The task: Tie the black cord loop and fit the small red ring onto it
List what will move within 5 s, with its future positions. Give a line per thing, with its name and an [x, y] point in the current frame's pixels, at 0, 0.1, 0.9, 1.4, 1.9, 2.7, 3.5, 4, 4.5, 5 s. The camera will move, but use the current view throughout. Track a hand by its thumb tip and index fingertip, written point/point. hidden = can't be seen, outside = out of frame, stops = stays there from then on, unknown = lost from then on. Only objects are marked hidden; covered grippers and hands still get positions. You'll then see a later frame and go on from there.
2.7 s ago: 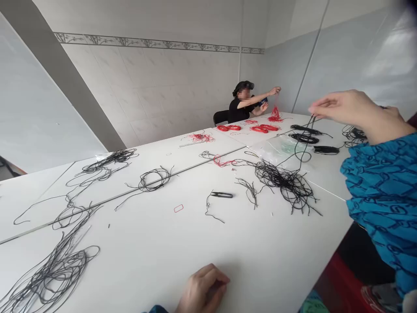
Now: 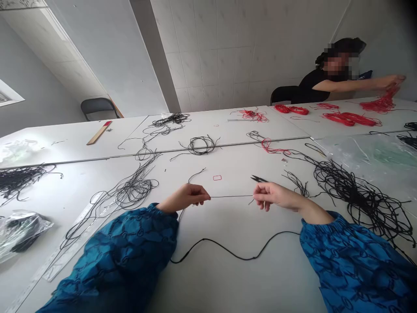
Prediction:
long black cord: [205, 239] [205, 239] [205, 239] [205, 238] [203, 253] [200, 257] [207, 245] [211, 253] [207, 252] [207, 252]
short thin black thread: [231, 197] [230, 199] [225, 184] [211, 183] stops
left hand: [210, 197]/[209, 201] [204, 197]/[202, 202] [203, 178]/[202, 181] [194, 178]/[190, 177] [197, 194]/[197, 196] [220, 210]/[219, 213] [204, 204]/[202, 208] [202, 209]/[202, 213] [199, 210]/[198, 213] [198, 206]/[200, 209]
right hand: [255, 196]/[256, 199] [258, 200]/[260, 203] [275, 193]/[275, 194] [298, 239]/[293, 237] [268, 204]/[264, 200] [226, 211]/[222, 200] [238, 192]/[234, 193] [245, 200]/[242, 201] [243, 211]/[242, 213] [244, 213]/[246, 217]

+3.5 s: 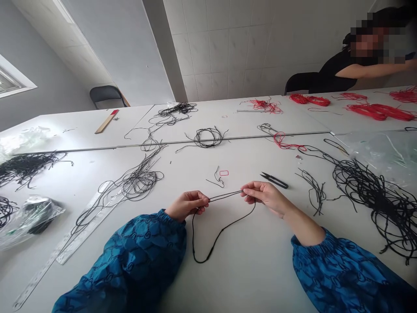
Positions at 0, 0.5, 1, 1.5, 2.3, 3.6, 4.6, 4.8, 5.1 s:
long black cord: [212, 249] [216, 257] [211, 254] [211, 254] [215, 230] [218, 246] stops
left hand: [210, 200]/[206, 203] [207, 205]/[207, 208] [204, 206]/[203, 209] [202, 201]/[205, 204] [207, 193]/[206, 192] [213, 194]/[215, 196] [216, 199]/[219, 201] [218, 201]/[220, 204] [222, 206]/[222, 210]
right hand: [246, 190]/[242, 190] [253, 199]/[250, 199] [250, 210]/[249, 211] [251, 212]/[254, 216] [249, 220]/[252, 226] [246, 244]/[244, 234] [225, 219]/[225, 223] [225, 218]/[226, 223] [223, 215]/[226, 221]

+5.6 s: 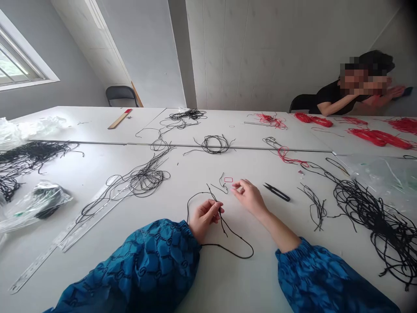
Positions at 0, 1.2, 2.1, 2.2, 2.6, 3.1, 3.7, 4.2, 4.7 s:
long black cord: [218, 245] [231, 235] [224, 214] [221, 209] [219, 206] [218, 211] stops
short thin black thread: [222, 183] [242, 196] [232, 183] [230, 182] [236, 179] [223, 182] [226, 182] [227, 184] [230, 182]
left hand: [221, 202]/[221, 208] [237, 191]/[239, 195] [225, 175]/[226, 177] [220, 174]/[221, 176] [214, 173]/[215, 176] [221, 178]/[220, 183] stops
right hand: [231, 191]/[233, 190] [244, 194]/[244, 197] [237, 182]/[236, 188] [239, 181]/[239, 187] [259, 181]/[261, 187] [226, 182]/[224, 181] [233, 180]/[231, 180] [233, 183]/[234, 187] [234, 180]/[236, 184]

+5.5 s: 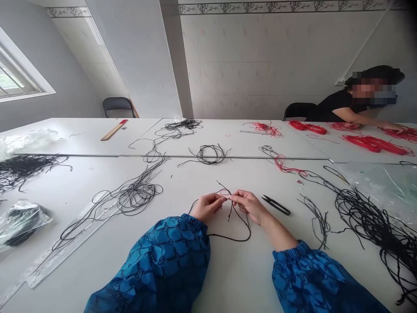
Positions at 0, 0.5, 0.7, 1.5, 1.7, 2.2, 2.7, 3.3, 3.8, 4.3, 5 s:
long black cord: [216, 235] [211, 235] [210, 235] [219, 238] [221, 237] [198, 198] [191, 200] [190, 199] [187, 200] stops
short thin black thread: [228, 199] [223, 198] [229, 197] [231, 201] [233, 202] [236, 206] [237, 204] [235, 199] stops
left hand: [225, 198]/[226, 201] [211, 192]/[214, 191] [200, 186]/[199, 186] [231, 196]/[232, 201] [233, 197]/[236, 201] [233, 196]/[231, 202] [235, 197]/[233, 203] [233, 197]/[230, 203] [238, 204]/[234, 208] [238, 204]/[235, 208] [235, 199]/[231, 204]
right hand: [231, 197]/[235, 202] [232, 198]/[235, 202] [231, 196]/[235, 200] [232, 194]/[231, 197] [232, 193]/[232, 197] [232, 194]/[231, 198] [233, 194]/[233, 200] [237, 192]/[236, 199] [232, 197]/[235, 201] [243, 187]/[240, 190] [237, 196]/[237, 196]

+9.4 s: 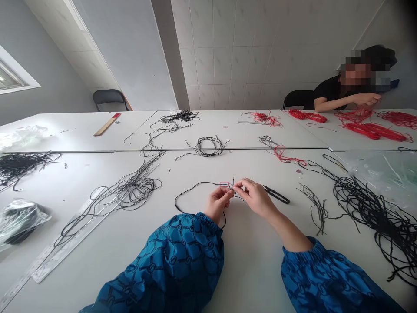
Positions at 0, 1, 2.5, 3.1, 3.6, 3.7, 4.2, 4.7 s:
right hand: [237, 187]/[236, 191] [236, 190]/[234, 193] [238, 190]/[236, 192] [235, 188]/[235, 190] [242, 188]/[242, 191] [244, 187]/[243, 190] [246, 176]/[246, 175] [246, 177]/[244, 176]

